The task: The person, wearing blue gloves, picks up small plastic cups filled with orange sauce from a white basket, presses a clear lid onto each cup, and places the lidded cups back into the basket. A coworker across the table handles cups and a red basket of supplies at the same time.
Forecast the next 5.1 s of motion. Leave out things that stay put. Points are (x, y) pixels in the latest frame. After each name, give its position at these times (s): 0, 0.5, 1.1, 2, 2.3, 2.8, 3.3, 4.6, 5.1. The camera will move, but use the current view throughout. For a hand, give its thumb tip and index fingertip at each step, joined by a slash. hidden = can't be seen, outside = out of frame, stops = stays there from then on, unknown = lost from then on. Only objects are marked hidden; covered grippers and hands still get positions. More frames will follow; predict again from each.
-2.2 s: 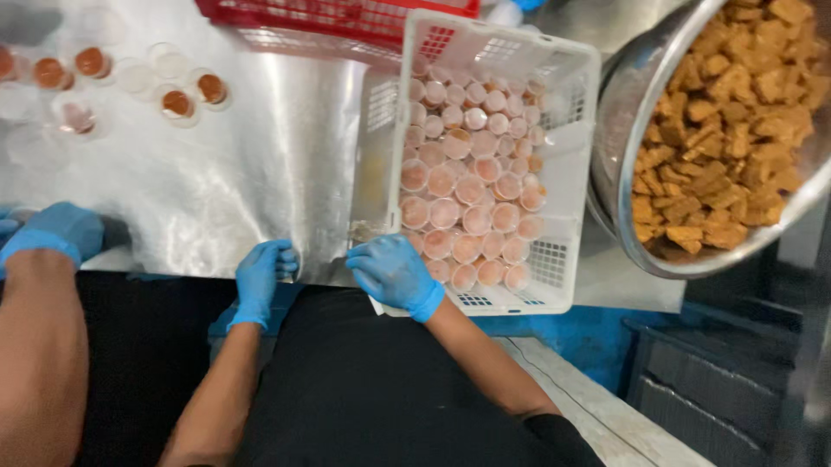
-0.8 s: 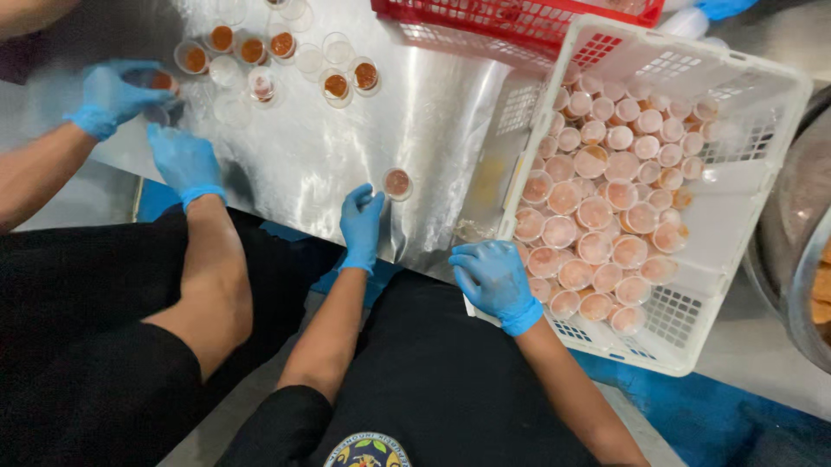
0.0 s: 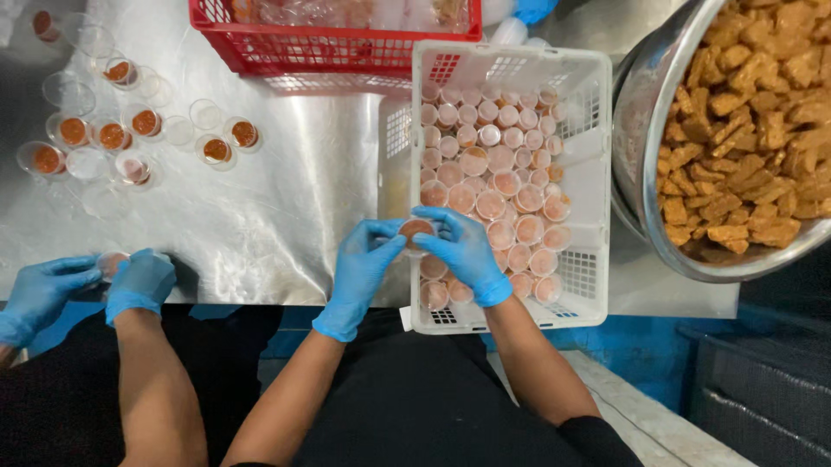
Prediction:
small plastic cup of orange sauce: (417, 233) (434, 160) (439, 160) (436, 166) stops
small plastic cup of orange sauce: (114, 265) (114, 265) (114, 265) (114, 265) (114, 265) (114, 265) (114, 265) (489, 154) (475, 157)
left hand: (401, 239)/(394, 230) (346, 273)/(348, 263) (320, 253)/(326, 250) (324, 256)/(330, 249) (325, 256)/(330, 251) (321, 254)/(327, 248) (286, 228)/(280, 225) (332, 267)/(333, 256) (337, 267)/(341, 260)
right hand: (421, 234)/(419, 208) (437, 150)/(442, 136) (452, 152)/(459, 147) (447, 256)/(443, 251) (402, 293)/(398, 288) (395, 287)/(392, 284) (394, 294)/(392, 290) (486, 141)/(488, 139) (478, 152)/(483, 146)

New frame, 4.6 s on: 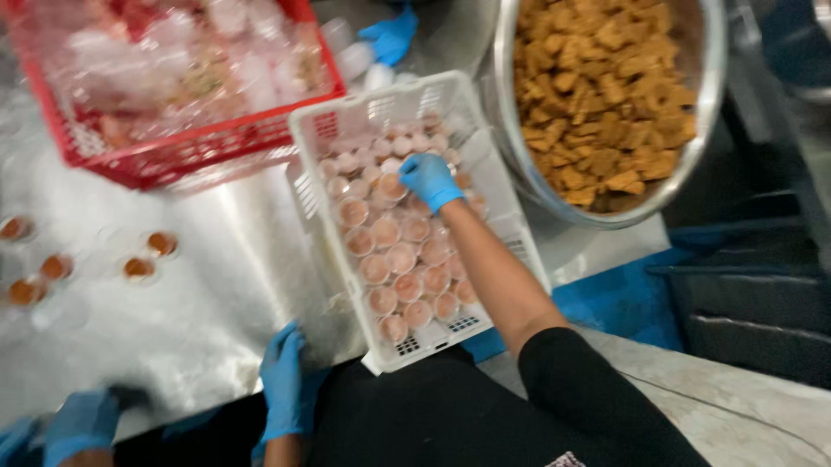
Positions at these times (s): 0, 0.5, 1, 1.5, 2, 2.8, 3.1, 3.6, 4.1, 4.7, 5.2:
small plastic cup of orange sauce: (392, 185) (386, 190) (378, 204) stops
left hand: (295, 336)/(294, 326) (301, 335)/(304, 326) (301, 335)/(305, 325) (279, 334)/(282, 324) (265, 337)/(279, 326) stops
right hand: (396, 172)/(397, 169) (393, 183)/(397, 176) (393, 184)/(397, 176) (396, 293)/(394, 291) (361, 340)/(355, 336) (360, 337)/(355, 333) (357, 337)/(352, 332) stops

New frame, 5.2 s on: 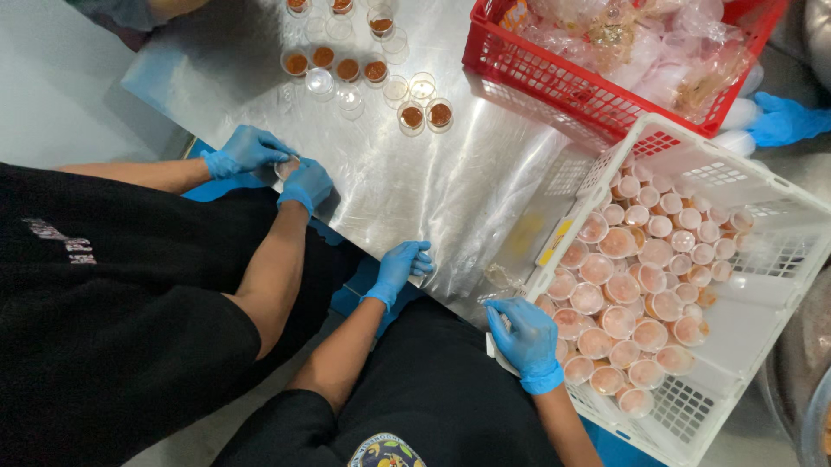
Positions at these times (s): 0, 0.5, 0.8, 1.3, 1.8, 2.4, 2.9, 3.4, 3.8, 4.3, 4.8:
small plastic cup of orange sauce: (287, 169) (287, 169) (287, 169) (287, 169) (287, 169) (287, 169) (461, 223) (652, 274) (713, 292) (704, 299) (706, 300)
left hand: (416, 241)/(430, 244) (417, 241)/(430, 244) (416, 242)/(430, 244) (416, 243)/(429, 245) (416, 241)/(430, 243) (425, 244)/(427, 245) (450, 227)/(444, 233) (505, 278)/(507, 274) (448, 282)/(448, 277) (442, 273)/(447, 276) (452, 253)/(443, 266)
right hand: (491, 311)/(491, 304) (492, 310)/(491, 305) (491, 310)/(491, 305) (491, 310)/(490, 304) (491, 310)/(491, 304) (489, 311)/(490, 305) (502, 302)/(504, 292) (636, 286)/(652, 274) (715, 284)/(705, 272) (713, 290)/(703, 273) (529, 308)/(528, 299)

